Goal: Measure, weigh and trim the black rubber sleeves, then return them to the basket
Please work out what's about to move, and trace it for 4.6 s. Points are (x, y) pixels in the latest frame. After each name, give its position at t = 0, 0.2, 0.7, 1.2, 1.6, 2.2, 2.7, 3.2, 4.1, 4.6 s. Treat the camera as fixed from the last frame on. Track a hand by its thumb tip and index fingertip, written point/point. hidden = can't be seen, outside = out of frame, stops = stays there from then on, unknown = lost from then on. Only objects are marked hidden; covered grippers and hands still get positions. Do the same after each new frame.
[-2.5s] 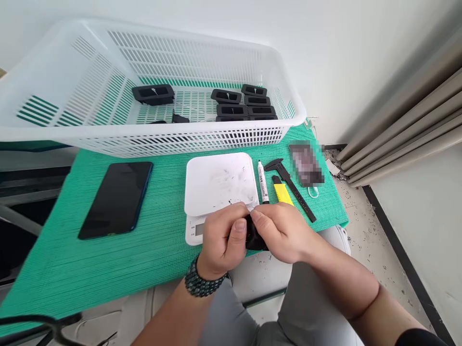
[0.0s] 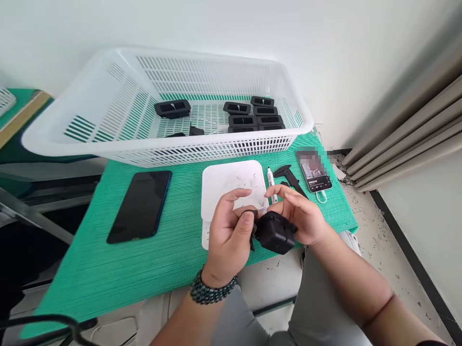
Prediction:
black rubber sleeve: (275, 233) (263, 209) (248, 213) (264, 215) (269, 210) (283, 236) (302, 311) (286, 258) (248, 180) (253, 184)
dark gray sandpaper piece: (246, 215) (239, 219) (239, 220) (239, 222) (249, 217) (253, 242) (270, 325) (247, 259) (234, 181) (238, 194)
left hand: (252, 210)/(251, 195) (232, 199)/(229, 192) (213, 218)/(230, 202) (226, 218)/(243, 206) (250, 224)/(254, 191) (255, 244)/(249, 208) outside/(277, 311) (252, 267)/(255, 261) (238, 172)/(244, 190) (242, 171)/(229, 189)
right hand: (283, 193)/(268, 196) (291, 193)/(267, 186) (274, 206)/(263, 208) (284, 188)/(272, 204) (290, 185)/(280, 197) (312, 214)/(290, 215) (339, 285)/(309, 278) (325, 249)/(301, 242) (258, 154)/(256, 183) (258, 155)/(249, 179)

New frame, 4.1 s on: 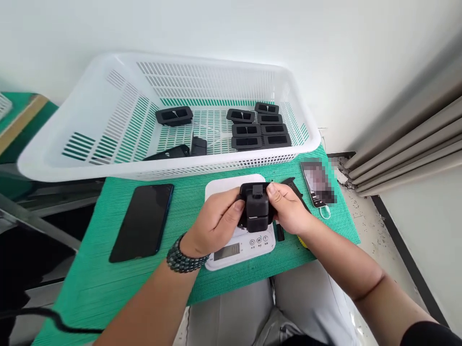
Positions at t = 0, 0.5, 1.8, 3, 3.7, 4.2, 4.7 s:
black rubber sleeve: (256, 207) (260, 208) (252, 223) (255, 191) (247, 201) (250, 202) (253, 207)
dark gray sandpaper piece: (241, 208) (245, 218) (234, 184) (233, 193) (227, 184) (235, 184) (235, 186)
left hand: (246, 200)/(251, 214) (250, 195)/(235, 212) (238, 192)/(232, 206) (235, 203)/(220, 198) (236, 188)/(223, 185) (238, 190)/(242, 198) (243, 191)/(232, 210)
right hand: (268, 184)/(263, 207) (267, 182)/(256, 202) (252, 205)/(260, 219) (262, 178)/(260, 189) (260, 195)/(254, 198) (262, 192)/(258, 197) (258, 188)/(261, 202)

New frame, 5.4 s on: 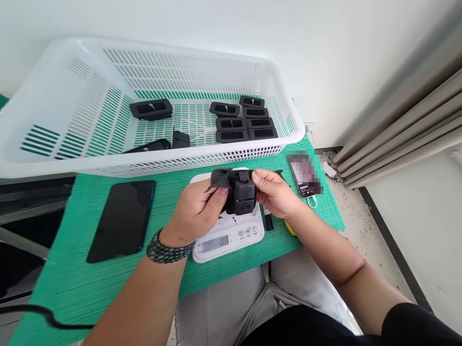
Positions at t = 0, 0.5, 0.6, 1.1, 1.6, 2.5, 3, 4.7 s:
black rubber sleeve: (242, 192) (239, 199) (240, 202) (242, 202) (243, 202) (245, 203) (246, 201) (239, 227)
dark gray sandpaper piece: (219, 181) (216, 177) (219, 178) (225, 181) (225, 180) (232, 180) (227, 178) (237, 190)
left hand: (225, 186)/(220, 203) (222, 184)/(221, 198) (221, 185)/(224, 197) (225, 189)/(217, 207) (227, 189)/(217, 206) (234, 188)/(224, 204) (230, 185)/(219, 206) (237, 197)/(239, 211)
right hand: (252, 174)/(249, 187) (246, 175)/(247, 185) (273, 164)/(270, 168) (319, 187)/(313, 174) (320, 187)/(314, 171) (319, 184)/(317, 172) (319, 184)/(317, 173) (224, 237)/(242, 202)

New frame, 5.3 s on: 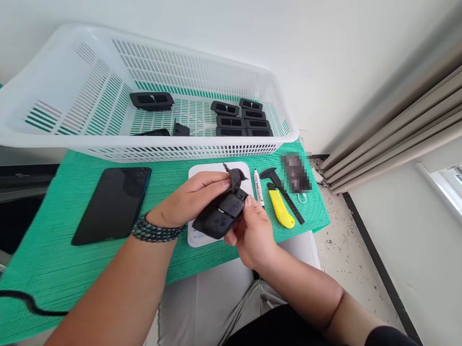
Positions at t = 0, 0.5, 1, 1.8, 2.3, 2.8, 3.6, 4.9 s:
black rubber sleeve: (221, 212) (241, 196) (239, 199) (248, 185) (244, 178) (246, 180) (248, 192) (249, 207)
dark gray sandpaper piece: (236, 179) (235, 178) (235, 179) (228, 191) (228, 184) (231, 182) (236, 185) (243, 195)
left hand: (235, 181)/(231, 197) (240, 183)/(235, 198) (239, 186)/(232, 200) (237, 186)/(235, 197) (234, 180)/(232, 189) (234, 179)/(237, 188) (237, 186)/(238, 198) (243, 195)/(234, 208)
right hand: (249, 194)/(241, 207) (260, 181)/(256, 198) (259, 184)/(257, 202) (314, 183)/(317, 171) unknown

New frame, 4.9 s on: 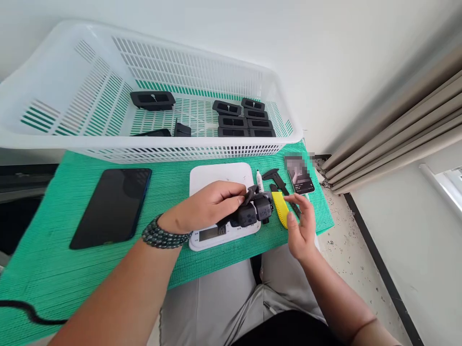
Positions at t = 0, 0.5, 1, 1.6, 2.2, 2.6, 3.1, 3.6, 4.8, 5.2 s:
black rubber sleeve: (252, 210) (251, 214) (265, 215) (277, 220) (276, 240) (284, 241) (280, 271) (294, 274) (311, 248) (294, 262)
dark gray sandpaper piece: (246, 197) (250, 197) (255, 199) (254, 221) (248, 242) (256, 251) (259, 259) (270, 263) (289, 269) (276, 272)
left hand: (246, 197)/(237, 210) (252, 200)/(241, 214) (261, 205)/(249, 218) (253, 221)/(242, 243) (257, 239)/(253, 258) (268, 249)/(268, 258) (265, 256)/(259, 273) (274, 265)/(276, 276) (288, 272)/(285, 293) (279, 275)/(279, 294)
right hand: (289, 215)/(293, 195) (252, 216)/(261, 194) (271, 211)/(277, 196) (287, 216)/(291, 203) (290, 240)/(292, 225) (300, 240)/(303, 229) (277, 296)/(269, 253) (289, 265)/(284, 256) (330, 227)/(315, 231) (311, 237)/(296, 239)

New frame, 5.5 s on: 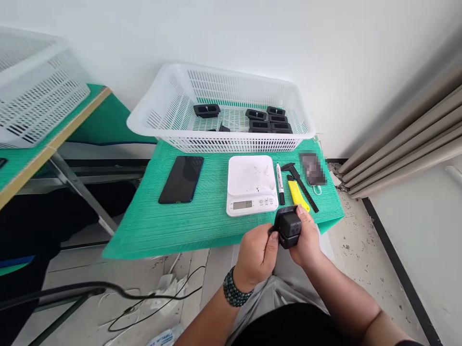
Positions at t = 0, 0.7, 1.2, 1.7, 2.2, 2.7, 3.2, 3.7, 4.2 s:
black rubber sleeve: (288, 227) (274, 220) (282, 215) (285, 224) (288, 237) (297, 237) (289, 233) (273, 211) (281, 208)
dark gray sandpaper piece: (274, 230) (260, 215) (264, 216) (269, 221) (278, 229) (281, 230) (273, 235) (259, 207) (263, 200)
left hand: (275, 232)/(273, 250) (261, 216)/(266, 231) (267, 218)/(266, 238) (273, 219)/(265, 240) (280, 232)/(268, 247) (284, 233)/(280, 250) (274, 239)/(279, 253) (260, 203)/(256, 225) (264, 200)/(265, 219)
right hand: (299, 204)/(293, 215) (280, 199)/(280, 217) (296, 195)/(287, 201) (301, 206)/(297, 192) (290, 228)/(285, 225) (296, 216)/(307, 214) (295, 211)/(304, 215) (280, 202)/(269, 199) (267, 210)/(272, 201)

